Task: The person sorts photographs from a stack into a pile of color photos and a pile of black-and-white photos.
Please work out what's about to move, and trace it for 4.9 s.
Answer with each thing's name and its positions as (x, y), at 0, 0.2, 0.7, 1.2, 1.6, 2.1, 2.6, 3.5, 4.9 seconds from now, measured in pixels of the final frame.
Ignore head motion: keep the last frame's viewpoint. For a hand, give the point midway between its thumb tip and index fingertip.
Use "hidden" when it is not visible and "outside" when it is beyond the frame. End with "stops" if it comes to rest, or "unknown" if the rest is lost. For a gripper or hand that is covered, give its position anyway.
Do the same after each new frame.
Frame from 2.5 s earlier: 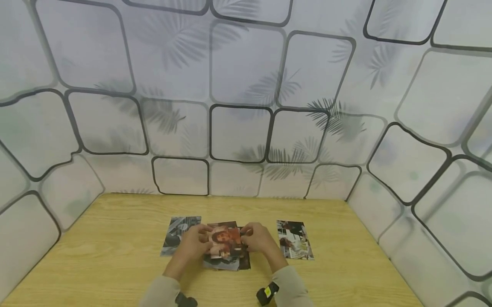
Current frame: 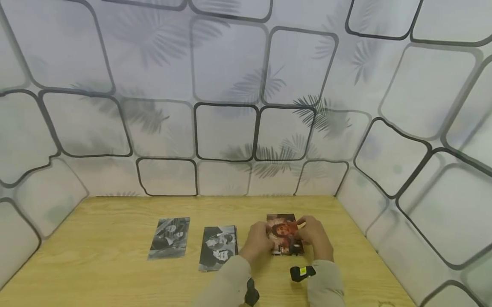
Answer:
black-and-white photo of two faces: (218, 247) (218, 247) (218, 247) (218, 247) (215, 248) (214, 248) (215, 248) (205, 241) (169, 233)
left hand: (271, 237) (271, 239) (253, 227) (218, 234) (206, 242) (202, 242) (201, 243) (194, 237) (153, 231)
right hand: (297, 229) (296, 228) (288, 217) (245, 226) (231, 232) (232, 233) (233, 232) (222, 230) (186, 235)

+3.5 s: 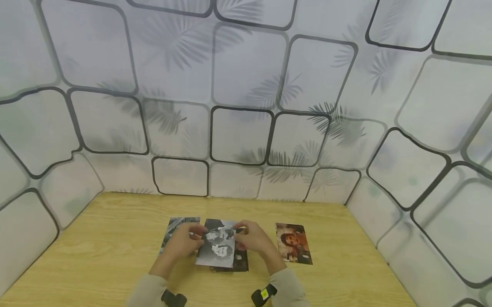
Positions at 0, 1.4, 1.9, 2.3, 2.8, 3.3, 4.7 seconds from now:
black-and-white photo of two faces: (218, 242) (181, 232) (181, 235) stops
dark color photo of people: (238, 257) (238, 257) (238, 257) (238, 257) (238, 257) (229, 249) (232, 248)
left hand: (205, 237) (166, 229) (166, 233) (168, 232) (195, 230) (211, 238) (219, 241)
right hand: (233, 232) (196, 235) (196, 236) (196, 235) (218, 231) (238, 236) (244, 237)

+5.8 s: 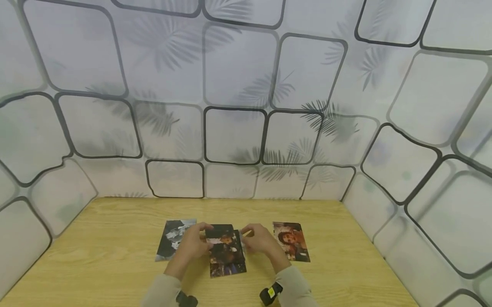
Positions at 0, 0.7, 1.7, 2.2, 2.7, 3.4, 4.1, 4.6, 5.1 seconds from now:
dark color photo of people: (224, 244) (240, 233) (265, 235) (278, 235) (289, 238) stops
left hand: (213, 237) (227, 229) (252, 233) (264, 233) (273, 236) (277, 238) (270, 228) (244, 230) (220, 235)
right hand: (240, 235) (252, 227) (278, 227) (290, 228) (299, 231) (303, 236) (295, 227) (277, 229) (260, 235)

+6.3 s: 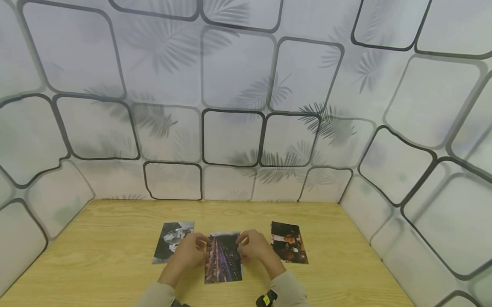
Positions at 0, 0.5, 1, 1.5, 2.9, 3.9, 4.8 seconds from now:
purple night city photo: (223, 258) (222, 257) (220, 253) (225, 250) (271, 232) (288, 239) (289, 242)
left hand: (209, 248) (210, 247) (208, 244) (211, 242) (258, 230) (273, 237) (275, 239)
right hand: (237, 247) (238, 248) (237, 247) (238, 244) (284, 228) (299, 236) (299, 238)

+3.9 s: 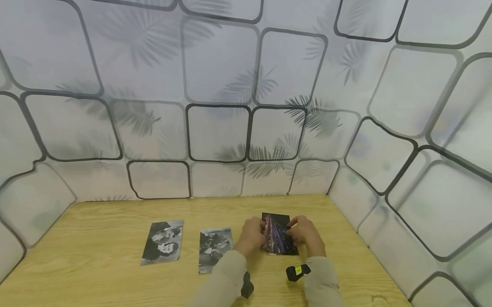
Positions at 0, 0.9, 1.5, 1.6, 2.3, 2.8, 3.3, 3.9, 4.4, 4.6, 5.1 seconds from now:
left hand: (263, 231) (265, 233) (258, 227) (252, 226) (214, 227) (204, 233) (203, 238) (202, 235) (200, 234) stops
right hand: (288, 230) (289, 231) (280, 224) (274, 224) (247, 231) (236, 235) (231, 239) (231, 240) (230, 238) stops

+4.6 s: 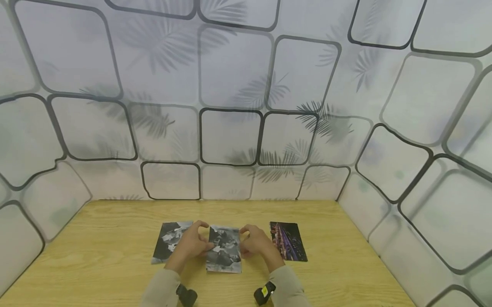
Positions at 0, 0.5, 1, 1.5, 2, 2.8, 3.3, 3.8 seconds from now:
mottled gray black-and-white photo: (224, 248) (221, 244) (206, 240) (189, 237) (180, 237) (174, 238) stops
left hand: (211, 236) (207, 233) (192, 230) (176, 230) (166, 231) (161, 233) (161, 236) (162, 237)
right hand: (239, 239) (236, 239) (221, 235) (206, 230) (196, 232) (189, 236) stops

